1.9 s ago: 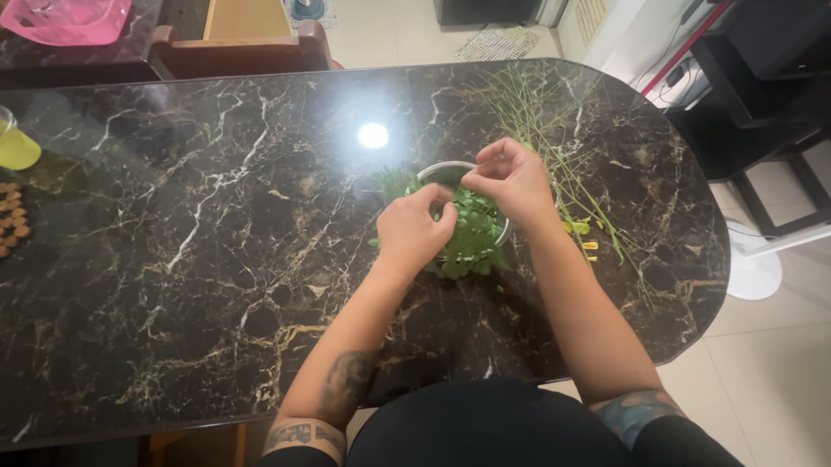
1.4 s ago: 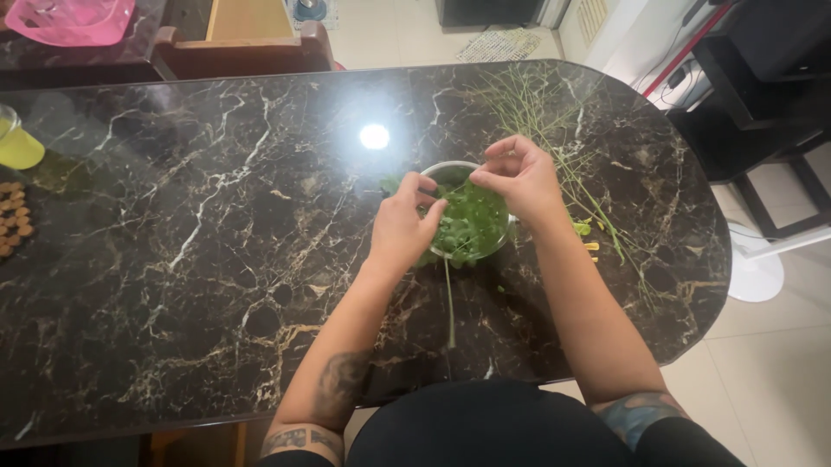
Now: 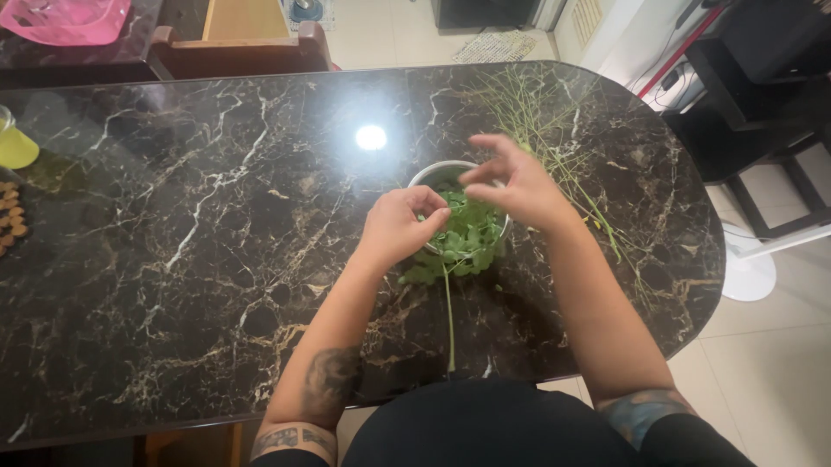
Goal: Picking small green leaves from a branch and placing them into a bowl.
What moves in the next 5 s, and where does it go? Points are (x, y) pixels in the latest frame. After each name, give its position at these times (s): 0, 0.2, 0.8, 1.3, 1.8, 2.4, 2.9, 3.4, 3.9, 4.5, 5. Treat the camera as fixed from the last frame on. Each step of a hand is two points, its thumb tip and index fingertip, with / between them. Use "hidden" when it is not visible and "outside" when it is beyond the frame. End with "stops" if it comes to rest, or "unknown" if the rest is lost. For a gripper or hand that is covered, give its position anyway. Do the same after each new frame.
leafy green branch: (449, 246) (449, 246) (449, 220) (450, 218) (457, 218) (459, 224) (460, 223) (463, 224) (460, 226) (456, 237) (459, 239)
left hand: (444, 211)/(442, 211) (449, 217)/(445, 215) (436, 190)/(435, 184) (454, 196)/(453, 189) (455, 197)/(453, 194) (446, 197)/(448, 187) (452, 206)/(443, 172) (449, 198)/(445, 196) (436, 208)/(434, 208) (455, 207)/(458, 205) (466, 198)/(462, 195)
right hand: (475, 187)/(477, 139) (458, 207)/(448, 158) (457, 217)/(464, 189) (467, 199)/(462, 190) (464, 202)/(460, 192) (481, 202)/(482, 194) (480, 197)/(480, 190) (460, 196)/(464, 177) (477, 196)/(480, 153) (481, 191)/(475, 171) (476, 181)/(480, 172)

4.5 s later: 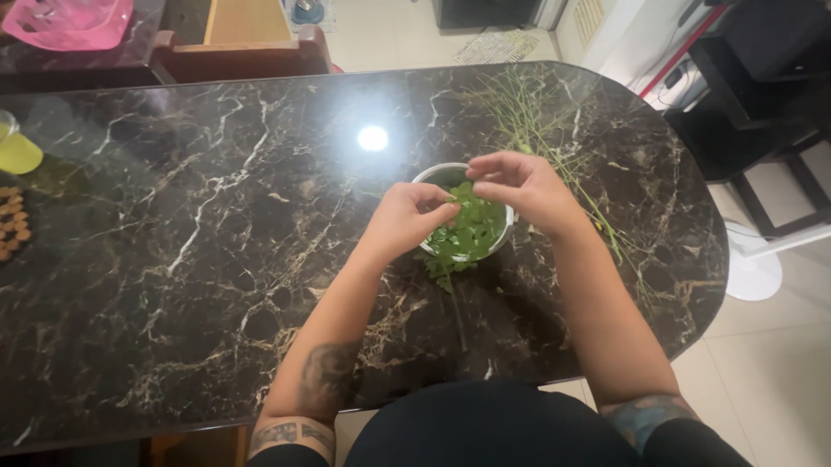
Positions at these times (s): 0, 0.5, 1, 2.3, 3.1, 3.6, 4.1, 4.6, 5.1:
left hand: (453, 208)/(457, 206) (464, 199)/(460, 196) (465, 196)/(463, 192) (458, 194)/(452, 184) (454, 191)/(452, 186) (456, 195)/(457, 193) (464, 197)/(462, 190) (452, 196)/(450, 193) (486, 180)/(484, 159)
right hand: (479, 193)/(473, 172) (474, 182)/(478, 173) (471, 185)/(478, 168) (464, 192)/(467, 178) (479, 197)/(477, 188) (481, 200)/(477, 191) (487, 199)/(483, 189) (484, 185)/(489, 154) (496, 170)/(496, 139)

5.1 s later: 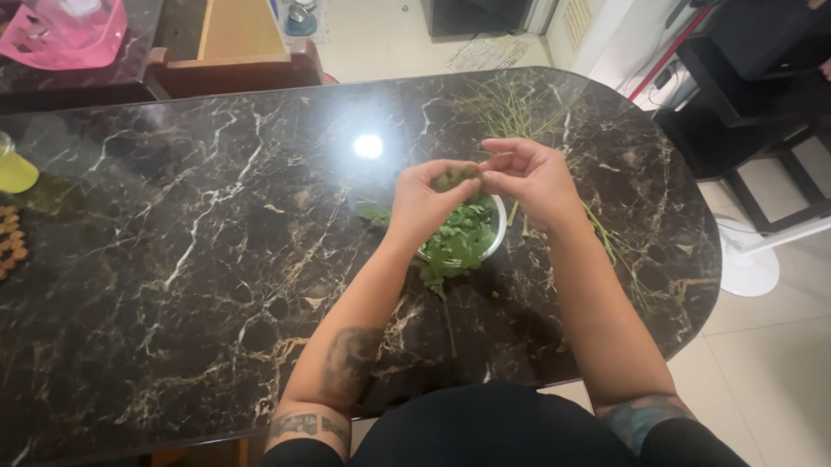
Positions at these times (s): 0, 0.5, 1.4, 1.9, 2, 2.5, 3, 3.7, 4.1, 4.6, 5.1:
leafy green branch: (441, 244) (444, 248) (449, 251) (449, 251) (450, 248) (448, 249) (448, 253) (430, 245) (423, 255) (425, 246) (428, 242)
left hand: (477, 183)/(474, 163) (453, 197)/(452, 190) (456, 214)/(430, 158) (450, 208)/(424, 143) (452, 211)/(426, 142) (448, 214)/(423, 140) (448, 212)/(418, 140) (428, 199)/(397, 138) (477, 193)/(468, 174) (462, 210)/(455, 199) (449, 172)/(453, 169)
right hand: (487, 174)/(486, 143) (496, 170)/(497, 142) (496, 171)/(503, 139) (480, 172)/(479, 142) (466, 187)/(463, 154) (465, 181)/(471, 145) (460, 191)/(470, 142) (469, 200)/(463, 190) (475, 182)/(475, 161) (482, 174)/(488, 148) (494, 152)/(501, 125)

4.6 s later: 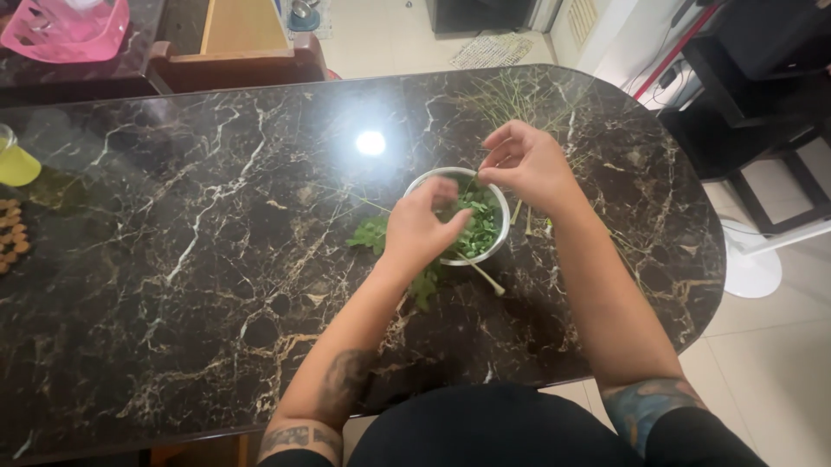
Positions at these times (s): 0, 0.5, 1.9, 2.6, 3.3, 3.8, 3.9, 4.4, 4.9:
leafy green branch: (426, 246) (428, 242) (430, 228) (434, 228) (435, 221) (439, 229) (439, 228) (439, 231) (422, 227)
left hand: (462, 210)/(456, 199) (450, 172)/(454, 168) (442, 190)/(443, 187) (442, 206)/(434, 177) (459, 224)/(436, 139) (452, 202)/(430, 148) (452, 199)/(431, 147) (446, 196)/(424, 144) (444, 218)/(390, 143)
right hand: (483, 174)/(490, 148) (496, 152)/(503, 125) (497, 167)/(504, 146) (483, 188)/(484, 168) (468, 201)/(474, 154) (471, 199)/(472, 163) (466, 200)/(468, 164) (465, 207)/(466, 175) (462, 195)/(468, 173)

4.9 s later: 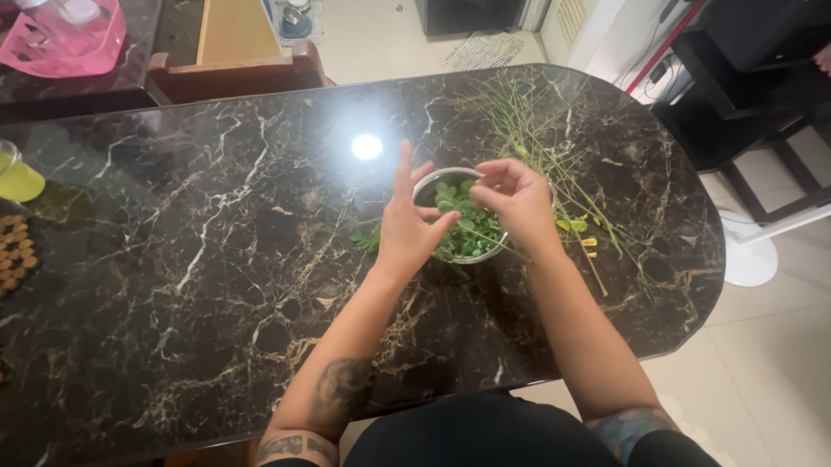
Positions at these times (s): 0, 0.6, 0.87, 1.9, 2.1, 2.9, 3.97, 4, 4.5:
leafy green branch: (434, 226) (422, 235) (411, 236) (415, 257) stops
left hand: (456, 216)/(401, 145) (452, 230)/(420, 141) (446, 224)/(399, 141) (486, 222)/(449, 157) (479, 188)/(478, 176) (471, 191)/(464, 179) (478, 214)/(456, 134) (478, 213)/(457, 135) (440, 236)/(420, 228)
right hand: (472, 193)/(476, 172) (447, 204)/(448, 191) (455, 201)/(459, 179) (478, 182)/(486, 150) (481, 179)/(487, 151) (488, 172)/(497, 140) (482, 206)/(477, 198) (481, 206)/(478, 199) (478, 212)/(469, 182)

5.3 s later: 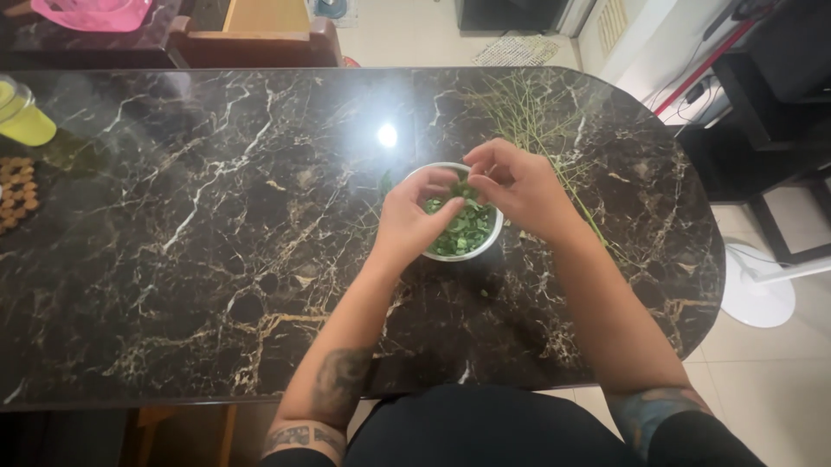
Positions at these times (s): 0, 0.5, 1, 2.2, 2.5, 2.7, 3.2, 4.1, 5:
leafy green branch: (435, 208) (436, 189) (458, 216) (443, 228) (457, 221) (454, 224) (446, 227) stops
left hand: (462, 204)/(457, 187) (459, 199)/(465, 184) (467, 216)/(462, 206) (464, 176)/(460, 170) (465, 197)/(457, 186) (460, 207)/(466, 189) (451, 199)/(454, 189) (458, 207)/(429, 149) (448, 208)/(431, 157)
right hand: (471, 183)/(468, 161) (479, 198)/(478, 166) (478, 162)/(470, 156) (471, 166)/(468, 163) (479, 157)/(476, 154) (476, 153)/(473, 150) (464, 197)/(460, 186) (460, 186)/(457, 170) (478, 204)/(475, 191)

